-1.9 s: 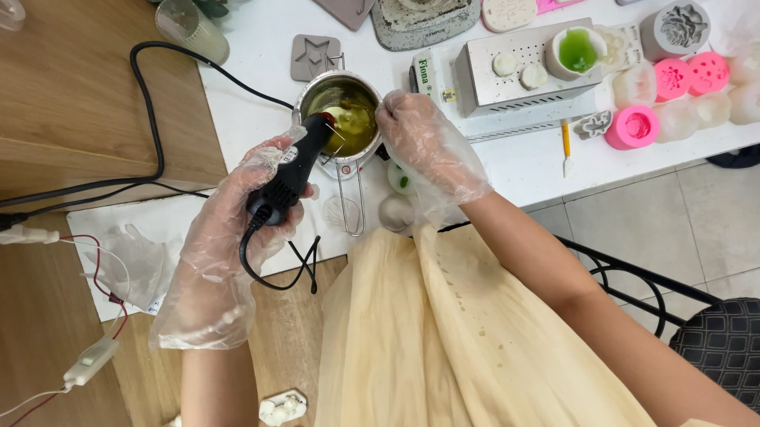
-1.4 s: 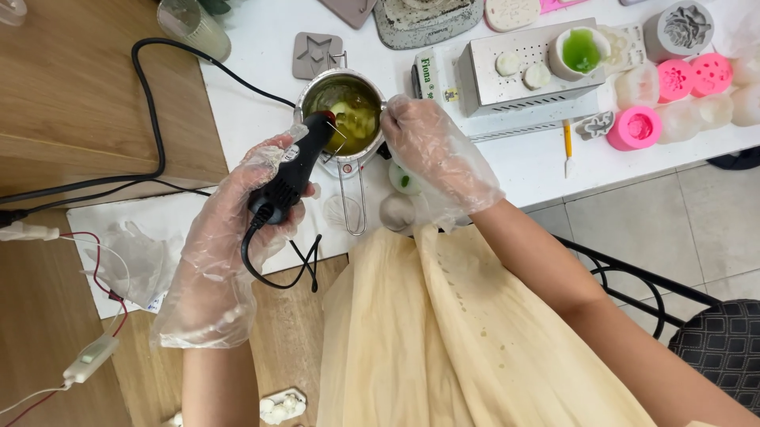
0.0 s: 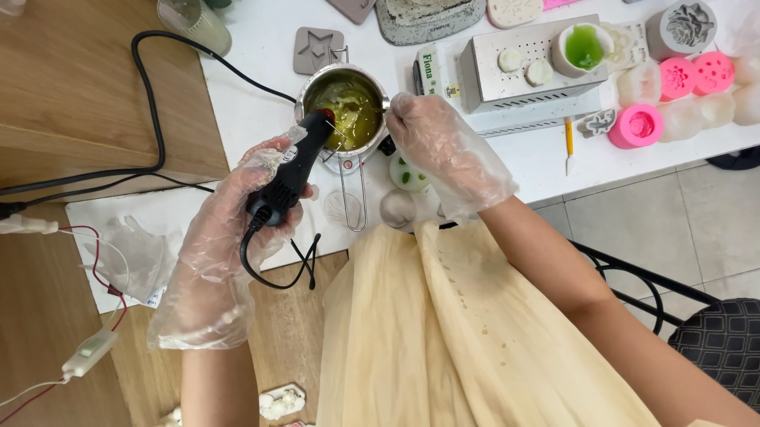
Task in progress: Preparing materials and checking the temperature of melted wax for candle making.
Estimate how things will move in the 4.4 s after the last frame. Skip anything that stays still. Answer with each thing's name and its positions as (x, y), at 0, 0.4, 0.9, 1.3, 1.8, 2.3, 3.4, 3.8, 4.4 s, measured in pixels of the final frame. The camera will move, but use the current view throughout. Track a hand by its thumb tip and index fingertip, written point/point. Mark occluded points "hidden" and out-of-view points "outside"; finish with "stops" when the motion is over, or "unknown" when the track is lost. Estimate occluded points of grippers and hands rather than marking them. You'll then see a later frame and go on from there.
black heat gun with red nozzle: (292, 166) (294, 168) (294, 171) (291, 171) (290, 171) (298, 172) (273, 217) (250, 243) (225, 248)
gold stirring spoon: (373, 110) (379, 104) (378, 128) (362, 134) (372, 138) (375, 123) (370, 120) (369, 119) (372, 131)
left hand: (262, 169)/(287, 144) (265, 170)/(287, 144) (264, 174)/(287, 148) (261, 175)/(285, 148) (257, 176)/(281, 149) (266, 180)/(289, 153) (250, 279)/(257, 238) (236, 282)/(245, 256) (255, 275)/(252, 258)
right hand: (390, 113)/(399, 122) (400, 115)/(406, 125) (395, 125)/(411, 137) (375, 141)/(400, 163) (385, 137)/(399, 146) (386, 137)/(401, 144) (379, 140)/(390, 146) (374, 138)/(387, 145) (371, 136)/(385, 154)

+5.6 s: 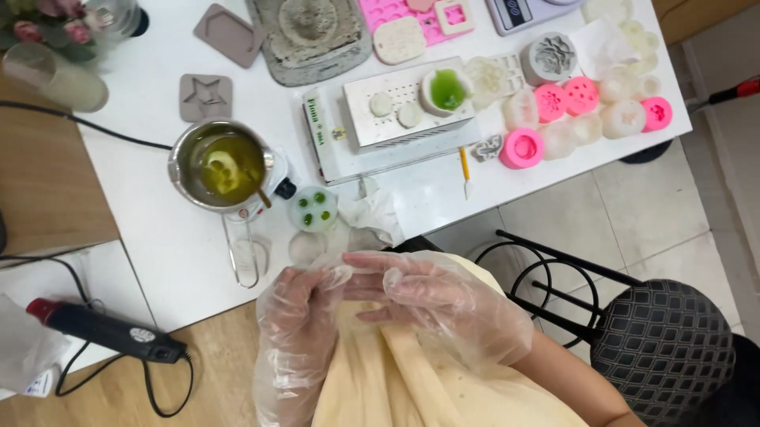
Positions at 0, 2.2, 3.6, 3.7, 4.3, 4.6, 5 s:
clear plastic glove: hidden hidden (114, 272) (130, 234) (121, 286) (138, 285) (158, 194)
clear plastic glove: hidden hidden (79, 423) (85, 417) outside outside (45, 354)
left hand: (342, 278)/(332, 275) outside (121, 375)/(80, 365) (110, 394)/(72, 352) (54, 356)/(147, 322) outside outside/(94, 378)
right hand: (394, 279)/(345, 256) (124, 372)/(86, 348) (166, 321)/(111, 322) (156, 297)/(103, 295) (145, 298)/(103, 306) (110, 345)/(94, 325) (150, 247)/(120, 247)

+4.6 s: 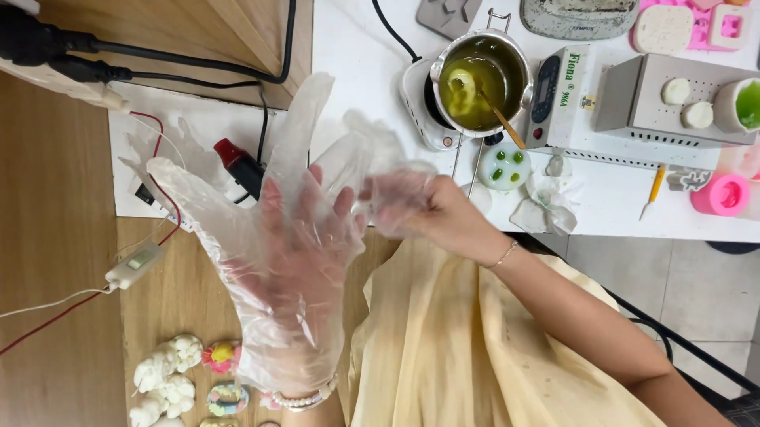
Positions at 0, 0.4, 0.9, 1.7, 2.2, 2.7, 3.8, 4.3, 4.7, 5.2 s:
clear plastic glove: (386, 166) (439, 82) (347, 151) (371, 169) stops
clear plastic glove: (285, 243) (301, 195) (314, 170) (340, 198) stops
left hand: (222, 245)/(282, 180) (315, 288)/(312, 237) (329, 240)/(325, 217) (527, 318)/(489, 318) (515, 281)/(499, 283) (555, 276)/(558, 269) (550, 286)/(549, 277) stops
right hand: (385, 214)/(371, 187) (449, 134)/(431, 122) (345, 239)/(328, 220) (408, 253)/(410, 248) (536, 283)/(524, 276) (564, 294)/(554, 288) (553, 304)/(539, 300) (555, 304)/(543, 304) (558, 303)/(547, 303) (565, 306)/(557, 307)

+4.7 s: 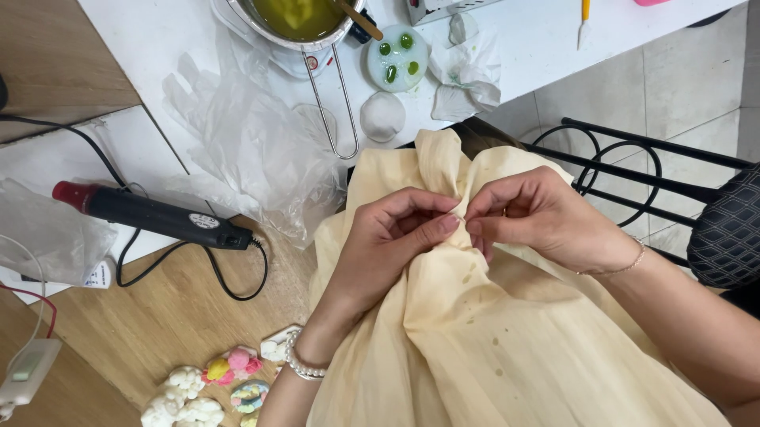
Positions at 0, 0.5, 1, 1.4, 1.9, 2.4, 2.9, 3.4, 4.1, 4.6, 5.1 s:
left hand: (447, 223)/(455, 208) (450, 222)/(458, 205) (435, 215)/(441, 190) (440, 216)/(441, 190) (435, 260)/(430, 213) (495, 214)/(463, 123) (471, 184)/(478, 183) (484, 193)/(481, 181) (485, 195)/(484, 189) (474, 191)/(485, 189) (481, 196)/(479, 194)
right hand: (480, 226)/(469, 230) (485, 230)/(479, 234) (487, 219)/(477, 226) (472, 233)/(473, 222) (504, 151)/(502, 137) (489, 164)/(469, 171) (495, 189)/(496, 171) (500, 183)/(490, 178) (541, 150)/(540, 149) (508, 194)/(496, 181) (526, 178)/(506, 177)

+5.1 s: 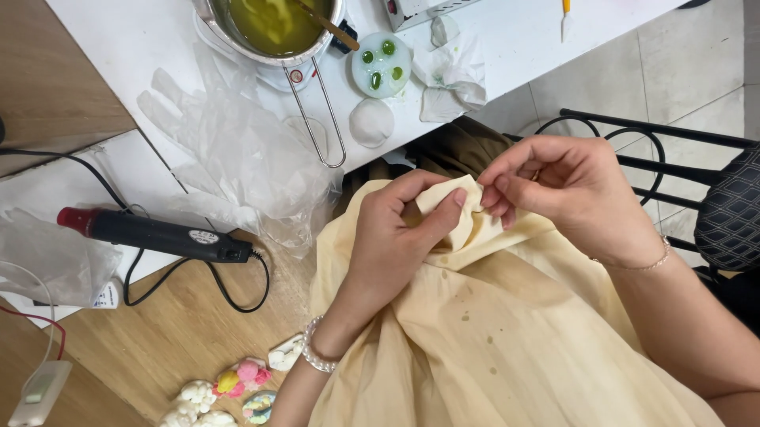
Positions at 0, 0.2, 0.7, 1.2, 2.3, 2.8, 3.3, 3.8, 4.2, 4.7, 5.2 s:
left hand: (462, 198)/(462, 197) (458, 200)/(463, 192) (468, 201)/(472, 192) (461, 201)/(465, 196) (455, 201)/(467, 197) (455, 201)/(467, 195) (413, 160)/(435, 188) (396, 132)/(408, 160) (410, 143)/(423, 164) (432, 158)/(430, 149) (426, 173)/(403, 127)
right hand: (508, 177)/(489, 177) (501, 198)/(490, 185) (495, 196)/(482, 185) (494, 191)/(484, 183) (490, 204)/(483, 189) (496, 193)/(485, 185) (539, 144)/(516, 156) (504, 163)/(509, 137) (539, 186)/(559, 157) (547, 211)/(560, 178) (559, 140)/(579, 133)

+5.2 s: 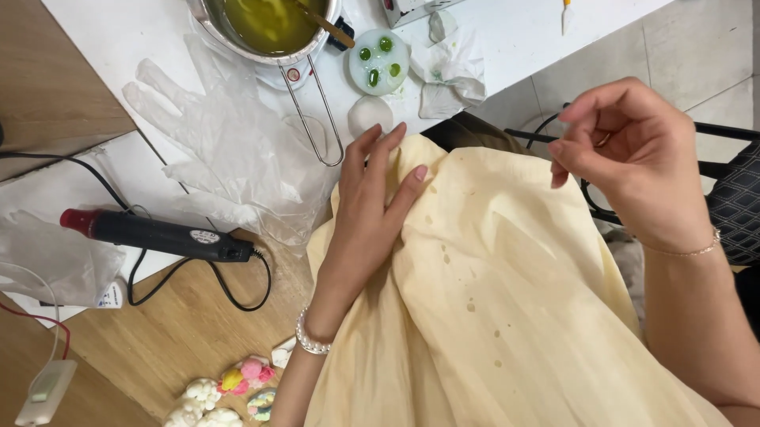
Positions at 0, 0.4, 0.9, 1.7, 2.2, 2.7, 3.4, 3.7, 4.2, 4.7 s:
left hand: (423, 173)/(399, 127) (444, 201)/(433, 197) (452, 204)/(458, 192) (456, 199)/(460, 187) (456, 200)/(462, 185) (458, 199)/(467, 184) (460, 200)/(469, 188) (462, 199)/(472, 187) (427, 195)/(423, 150) (457, 257)/(402, 163)
right hand: (557, 138)/(578, 130) (523, 143)/(518, 131) (471, 200)/(461, 185) (472, 199)/(463, 184) (473, 196)/(465, 185) (485, 180)/(472, 170) (493, 187)/(475, 172) (484, 196)/(473, 175) (528, 165)/(521, 146) (506, 214)/(482, 192)

